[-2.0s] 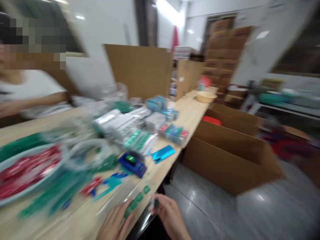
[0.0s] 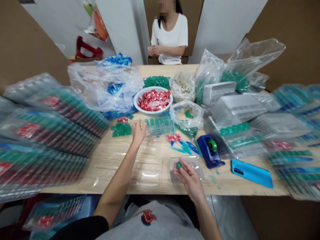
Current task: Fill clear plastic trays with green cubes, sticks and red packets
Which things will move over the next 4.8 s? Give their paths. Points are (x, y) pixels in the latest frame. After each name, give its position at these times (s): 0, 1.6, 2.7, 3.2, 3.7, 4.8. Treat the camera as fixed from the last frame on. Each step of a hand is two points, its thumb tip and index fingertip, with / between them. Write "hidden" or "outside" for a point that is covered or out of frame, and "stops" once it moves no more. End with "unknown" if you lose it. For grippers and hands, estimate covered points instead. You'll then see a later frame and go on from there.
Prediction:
small green cube: hidden hidden hidden (190, 161) (187, 160) (186, 175)
left hand: (144, 121)/(142, 118) (171, 185)/(172, 183) (198, 119)/(195, 117) (192, 165)/(197, 162) (188, 167)/(192, 159) (186, 181)/(182, 172)
right hand: (180, 167)/(180, 160) (172, 169)/(169, 170) (201, 186)/(196, 179) (201, 159)/(191, 157) (194, 166)/(190, 159) (188, 175)/(183, 179)

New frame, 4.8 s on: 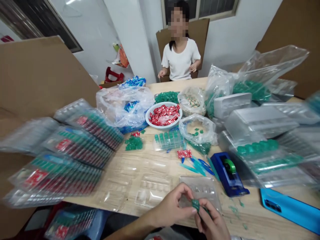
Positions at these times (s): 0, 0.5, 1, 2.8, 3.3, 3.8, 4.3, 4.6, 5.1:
small green cube: (195, 204) (186, 201) hidden hidden hidden (190, 191) stops
small green cube: hidden hidden hidden hidden hidden (202, 223) (190, 215) (189, 204) (194, 199)
small green cube: hidden hidden hidden hidden hidden hidden (202, 224) (200, 216) (205, 214)
right hand: (197, 204)/(193, 208) (190, 203)/(186, 208) unknown

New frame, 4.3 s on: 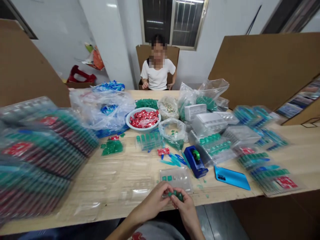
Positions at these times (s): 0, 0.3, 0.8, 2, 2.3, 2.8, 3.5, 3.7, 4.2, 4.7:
small green cube: (170, 194) (170, 186) (173, 182) (168, 197) (171, 187) (171, 179) (170, 179) (170, 180) (175, 181) (175, 181)
small green cube: (179, 197) (178, 191) (181, 189) (181, 192) (181, 192) hidden hidden hidden hidden hidden
left hand: (170, 199)/(172, 195) (168, 189)/(168, 186) (171, 184)/(170, 186) (169, 195)/(168, 191) (172, 182)/(170, 180) (170, 176)/(171, 176) (167, 181)/(170, 179) (168, 181)/(171, 180) (184, 117)/(183, 116) (196, 111)/(192, 110)
right hand: (170, 195)/(171, 193) (168, 188)/(170, 189) (172, 183)/(172, 183) (170, 192)/(170, 198) (171, 189)/(169, 183) (174, 183)/(169, 178) (175, 181)/(171, 177) (173, 181)/(171, 180) (234, 172)/(230, 168) (260, 133)/(254, 134)

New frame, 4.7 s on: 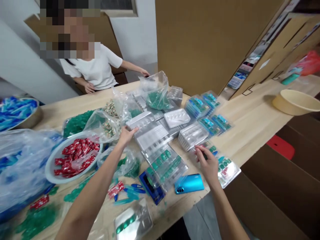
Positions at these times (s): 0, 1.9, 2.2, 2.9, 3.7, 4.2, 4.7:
stack of empty clear trays: (140, 123) hidden hidden hidden (198, 128) stops
plastic bag of green pieces: (131, 107) hidden (133, 118) (136, 115) stops
right hand: (197, 150)/(194, 147) (179, 178)/(178, 175) (177, 180)/(176, 175) (192, 178)/(190, 177) (202, 161)/(198, 158) (185, 148)/(186, 147) (186, 153)/(188, 152)

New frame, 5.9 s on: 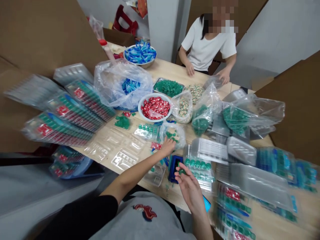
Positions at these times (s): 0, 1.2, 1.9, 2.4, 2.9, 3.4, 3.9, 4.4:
small green cube: (182, 171) (120, 190) (132, 182) (154, 174) (154, 172) stops
small green cube: hidden hidden hidden hidden hidden hidden (159, 157) (147, 175)
left hand: (178, 149)/(177, 144) (117, 189)/(121, 188) (131, 179)/(133, 180) (140, 177)/(141, 175) (141, 174)/(141, 174) unknown
right hand: (182, 173)/(180, 165) (119, 192)/(122, 185) (131, 185)/(134, 177) (151, 177)/(151, 171) (152, 172)/(151, 168) (151, 177)/(151, 171) (157, 178)/(157, 172) (148, 179)/(148, 174)

